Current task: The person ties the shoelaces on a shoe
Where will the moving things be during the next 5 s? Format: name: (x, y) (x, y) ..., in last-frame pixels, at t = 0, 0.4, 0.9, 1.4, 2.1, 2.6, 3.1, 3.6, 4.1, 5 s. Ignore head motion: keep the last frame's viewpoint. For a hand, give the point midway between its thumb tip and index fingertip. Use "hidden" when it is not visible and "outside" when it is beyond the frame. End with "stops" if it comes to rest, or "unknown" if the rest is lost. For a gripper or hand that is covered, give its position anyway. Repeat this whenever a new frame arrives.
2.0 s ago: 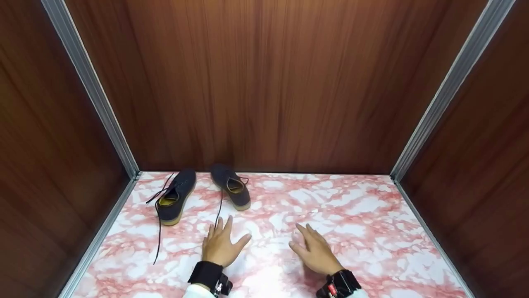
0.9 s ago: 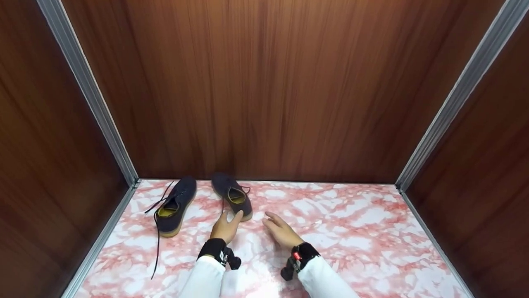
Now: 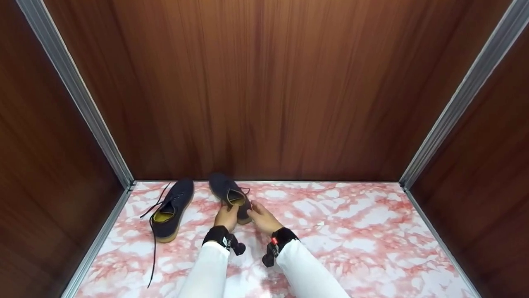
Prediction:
navy shoe with yellow lining: (231, 196) (231, 196) (236, 201) (244, 211) (267, 236) (276, 252) (279, 264) stops
dark shoelace: (231, 189) (231, 188) (235, 192) (244, 203) (267, 226) (275, 241) (279, 251) stops
left hand: (240, 204) (242, 201) (241, 210) (248, 218) (265, 246) (272, 265) (275, 277) (277, 278) (279, 273) (276, 256)
right hand: (253, 202) (256, 200) (257, 204) (261, 219) (281, 245) (290, 263) (295, 275) (303, 261) (304, 261) (301, 266)

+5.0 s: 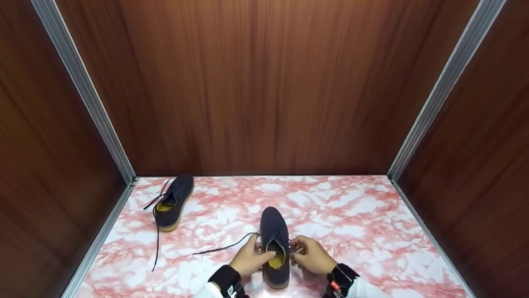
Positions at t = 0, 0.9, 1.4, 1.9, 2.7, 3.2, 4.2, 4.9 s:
dark shoelace: (274, 236) (275, 234) (277, 235) (286, 238) (287, 234) (288, 232) stops
left hand: (272, 239) (258, 215) (266, 203) (281, 222) (281, 220) (285, 228) (288, 227) (288, 216)
right hand: (294, 248) (300, 233) (308, 221) (317, 221) (314, 207) (306, 196) (292, 192) (300, 236)

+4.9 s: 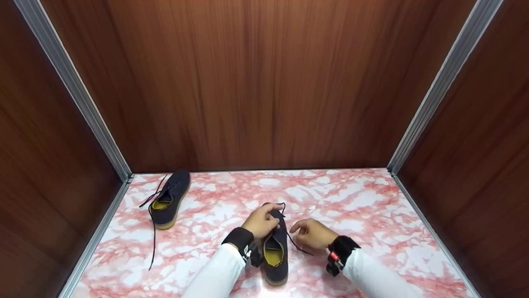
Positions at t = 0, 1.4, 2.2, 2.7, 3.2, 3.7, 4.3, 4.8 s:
dark shoelace: (283, 225) (280, 225) (279, 223) (277, 222) (275, 224) (272, 227) (269, 229) (267, 228)
left hand: (285, 212) (272, 218) (274, 217) (273, 217) (274, 216) (273, 217) (271, 219) (270, 223)
right hand: (298, 232) (303, 230) (296, 214) (290, 216) (288, 222) (283, 229) (278, 232) (276, 232)

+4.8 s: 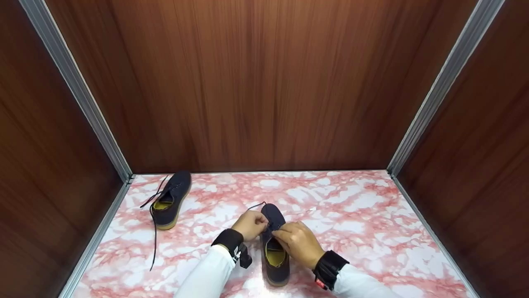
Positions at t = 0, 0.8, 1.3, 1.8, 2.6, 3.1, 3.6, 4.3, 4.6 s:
dark shoelace: (269, 229) (272, 230) (272, 230) (273, 228) (271, 228) (273, 226) (274, 225) stops
left hand: (271, 224) (270, 224) (269, 226) (269, 227) (269, 227) (270, 227) (270, 222) (274, 210) (272, 206)
right hand: (278, 232) (295, 220) (285, 219) (278, 221) (277, 224) (290, 206) (296, 198) (295, 201) (302, 196)

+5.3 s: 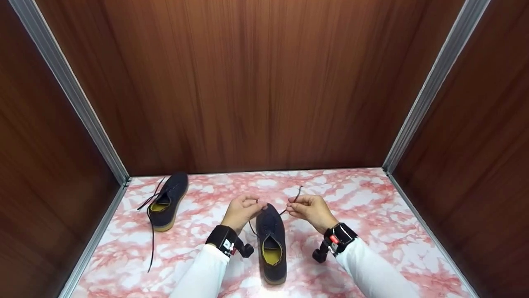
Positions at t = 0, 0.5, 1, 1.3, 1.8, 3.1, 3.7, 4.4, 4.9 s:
dark shoelace: (271, 223) (271, 223) (272, 224) (271, 224) (272, 224) (271, 227) (270, 231) stops
left hand: (266, 199) (262, 195) (265, 208) (263, 205) (263, 204) (250, 200) (240, 206) (236, 214) (234, 214)
right hand: (293, 201) (298, 198) (292, 202) (290, 202) (287, 195) (302, 198) (305, 206) (310, 212) (309, 214)

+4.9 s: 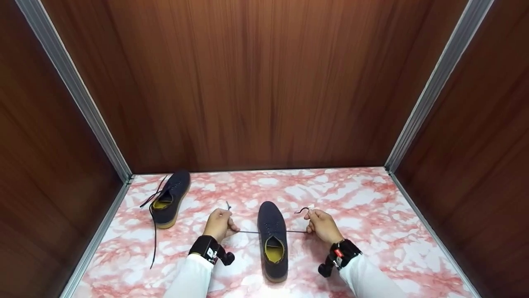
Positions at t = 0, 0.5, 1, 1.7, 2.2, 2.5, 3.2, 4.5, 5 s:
left hand: (235, 212) (245, 215) (253, 228) (254, 221) (259, 221) (261, 220) (265, 223) (258, 228) (259, 226)
right hand: (310, 212) (308, 210) (310, 215) (310, 214) (310, 213) (310, 212) (310, 203) (276, 205) (284, 213)

